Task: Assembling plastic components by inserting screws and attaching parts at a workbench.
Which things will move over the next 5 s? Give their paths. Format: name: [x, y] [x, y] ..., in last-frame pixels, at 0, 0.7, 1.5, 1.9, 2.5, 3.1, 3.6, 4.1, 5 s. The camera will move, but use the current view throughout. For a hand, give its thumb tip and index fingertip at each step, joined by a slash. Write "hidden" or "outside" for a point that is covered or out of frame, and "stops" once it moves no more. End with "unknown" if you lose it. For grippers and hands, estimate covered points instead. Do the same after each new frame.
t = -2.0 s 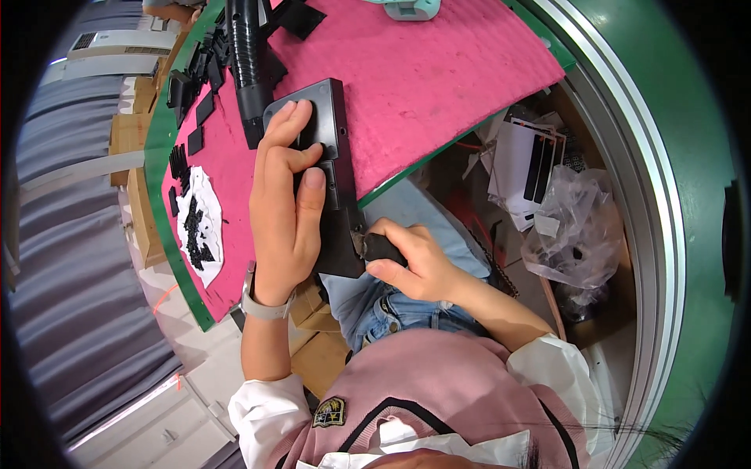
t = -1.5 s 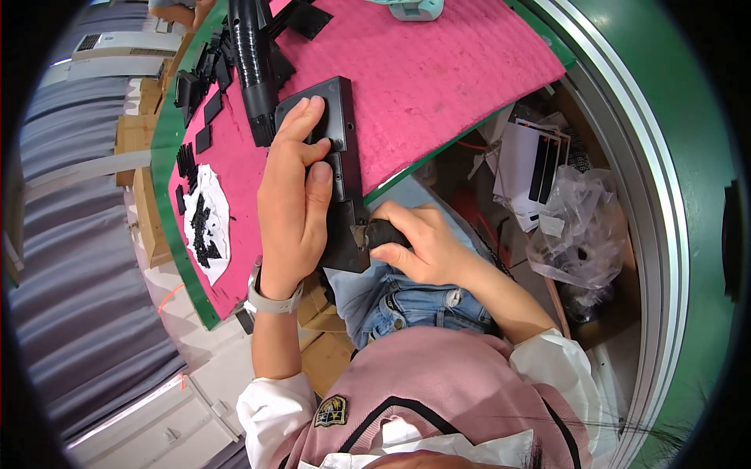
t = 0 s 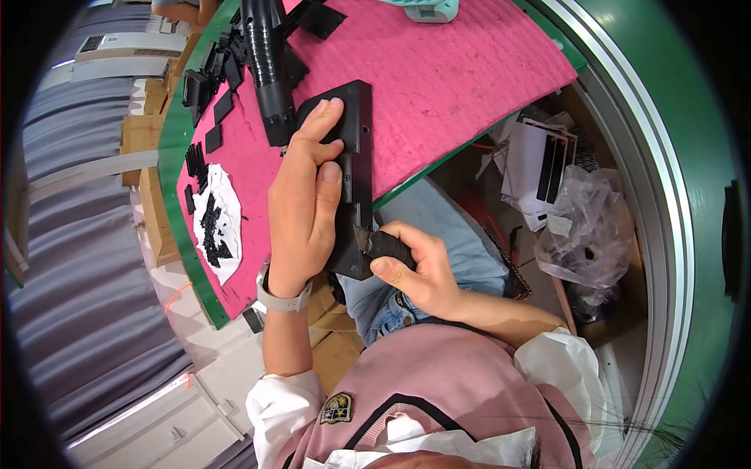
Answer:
black-handled trimming knife: [385, 246] [390, 242] [389, 243] [383, 249] [388, 245] [395, 231] [391, 240] [393, 235] [381, 242]
left hand: [332, 159]/[339, 143] [338, 164]/[344, 131] [342, 168]/[349, 150] [342, 166]/[344, 158] [338, 166]/[345, 129] [341, 168]/[345, 157] [342, 163]/[347, 150] [341, 163]/[346, 148] [336, 160]/[342, 147]
right hand: [375, 263]/[375, 253] [375, 262]/[379, 244] [366, 267]/[377, 245] [375, 257]/[372, 259] [378, 257]/[376, 255] [382, 258]/[391, 222] [376, 257]/[376, 248] [375, 254]/[386, 234] [378, 251]/[368, 253]

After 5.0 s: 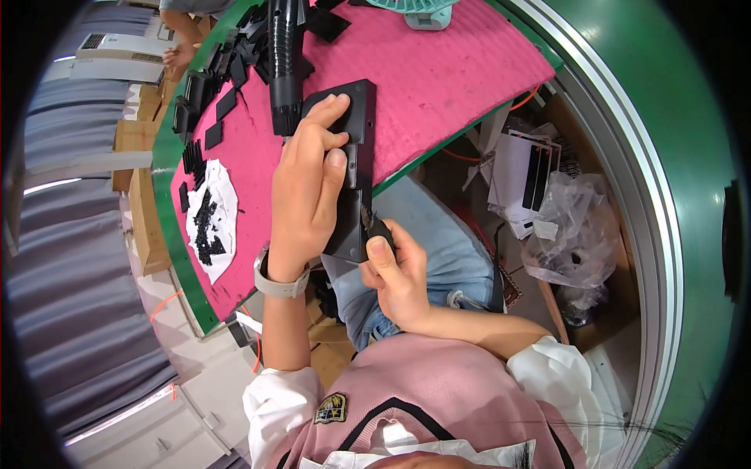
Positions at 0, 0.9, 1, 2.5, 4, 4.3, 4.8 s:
right hand: [374, 238]/[364, 244] [368, 238]/[368, 232] [366, 239]/[367, 234] [364, 238]/[372, 208] [348, 247]/[365, 257] [354, 242]/[369, 257] [365, 237]/[373, 257]

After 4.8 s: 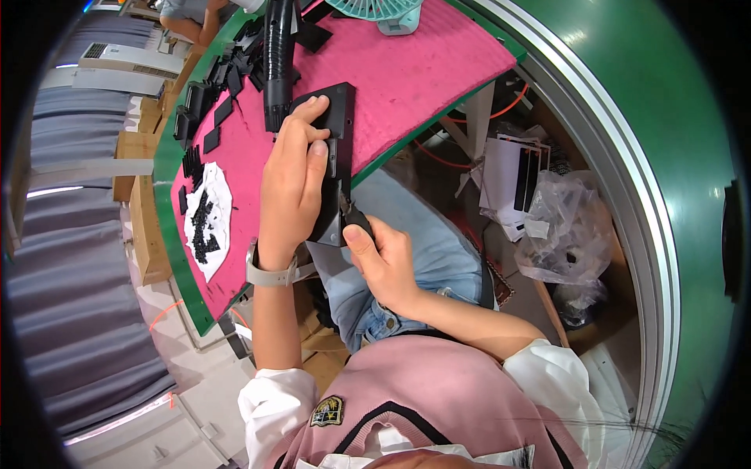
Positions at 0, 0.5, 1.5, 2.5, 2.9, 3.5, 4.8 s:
black plastic housing panel: [331, 164] [335, 161] [331, 156] hidden hidden [334, 165] [340, 232]
black-handled trimming knife: [356, 222] [372, 224] [383, 231] [403, 192] [397, 197] [415, 188] [416, 211]
right hand: [347, 227]/[357, 249] [362, 232]/[374, 248] [367, 236]/[382, 259] [370, 206]/[383, 201] [367, 195]/[377, 190] [396, 192]/[389, 187] [414, 214]/[401, 213]

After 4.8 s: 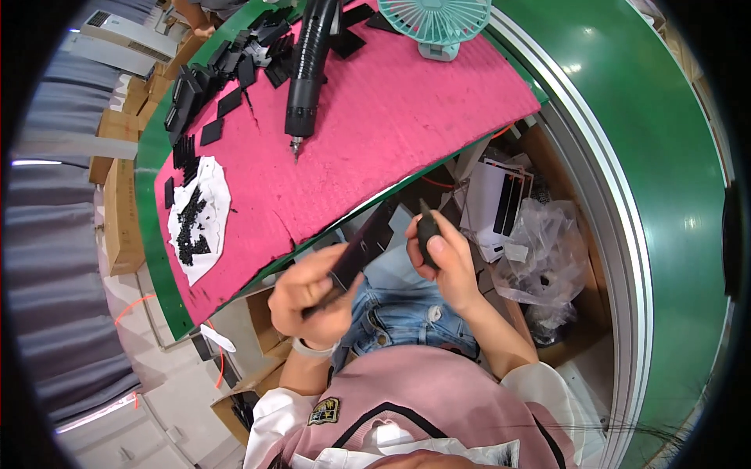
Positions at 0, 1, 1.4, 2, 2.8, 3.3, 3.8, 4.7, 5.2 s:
black plastic housing panel: [361, 251] [341, 224] [339, 219] [359, 229] [362, 238] [360, 238] stops
black-handled trimming knife: [428, 234] [408, 234] [385, 225] [386, 246] [391, 235] [385, 229] [388, 227] stops
left hand: [360, 269]/[316, 285] [365, 273]/[335, 275] [365, 323]/[329, 247] [347, 204]/[360, 157] [346, 202]/[360, 163] [338, 205]/[358, 161] [332, 210]/[354, 159] [342, 207]/[367, 163] [345, 206]/[366, 163]
right hand: [429, 238]/[411, 235] [397, 246]/[399, 225] [373, 234]/[378, 219] [371, 255]/[376, 238] [379, 256]/[376, 234] [374, 250]/[368, 231] [371, 238]/[368, 235] [371, 241]/[376, 220] [371, 238]/[378, 218]

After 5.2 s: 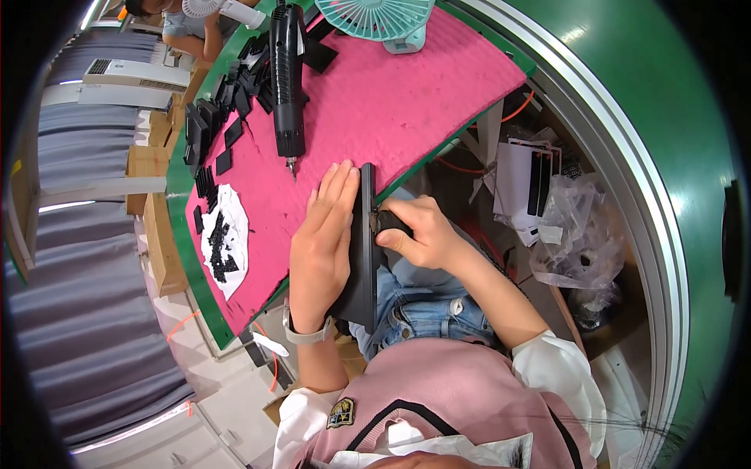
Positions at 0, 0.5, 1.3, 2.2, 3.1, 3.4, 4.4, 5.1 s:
black plastic housing panel: [360, 250] [357, 250] [360, 249] [362, 249] [355, 260] [349, 262] [330, 191] [338, 194]
black-handled trimming knife: [390, 223] [381, 225] [379, 220] [384, 219] [410, 271] [457, 216] [390, 246] [389, 250]
left hand: [344, 215]/[355, 171] [341, 214]/[352, 171] [342, 212]/[348, 166] [343, 209]/[354, 170] [349, 254]/[321, 206] [325, 284]/[315, 279] [339, 182]/[318, 132] [328, 179]/[318, 138]
right hand: [374, 242]/[382, 221] [368, 231]/[374, 236] [373, 222]/[374, 235] [376, 220]/[382, 218] [397, 293]/[393, 260] [431, 237]/[439, 215] [382, 257]/[382, 247] [379, 265]/[381, 251]

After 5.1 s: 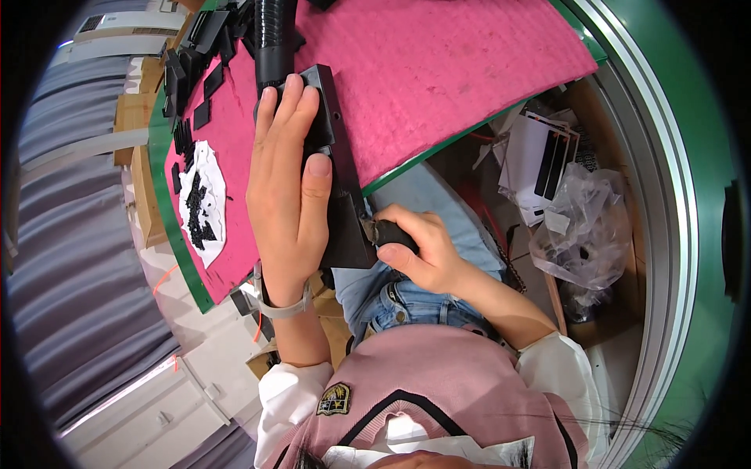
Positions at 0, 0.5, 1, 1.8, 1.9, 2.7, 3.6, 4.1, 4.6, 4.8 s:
black plastic housing panel: [333, 170] [333, 174] [332, 178] [332, 175] [331, 176] [292, 190] [293, 187] [272, 216] [264, 249] [258, 270]
black-handled trimming knife: [390, 234] [380, 219] [372, 207] [399, 192] [400, 193] [399, 227] [387, 222] [313, 290] [289, 296] [272, 306]
right hand: [377, 253]/[380, 233] [369, 238]/[370, 211] [359, 222]/[356, 190] [364, 206]/[372, 225] [365, 207]/[373, 225] [356, 270]/[355, 236] [346, 250]/[352, 244] [298, 306]/[305, 287] [281, 313]/[276, 277] [275, 330]/[287, 290]

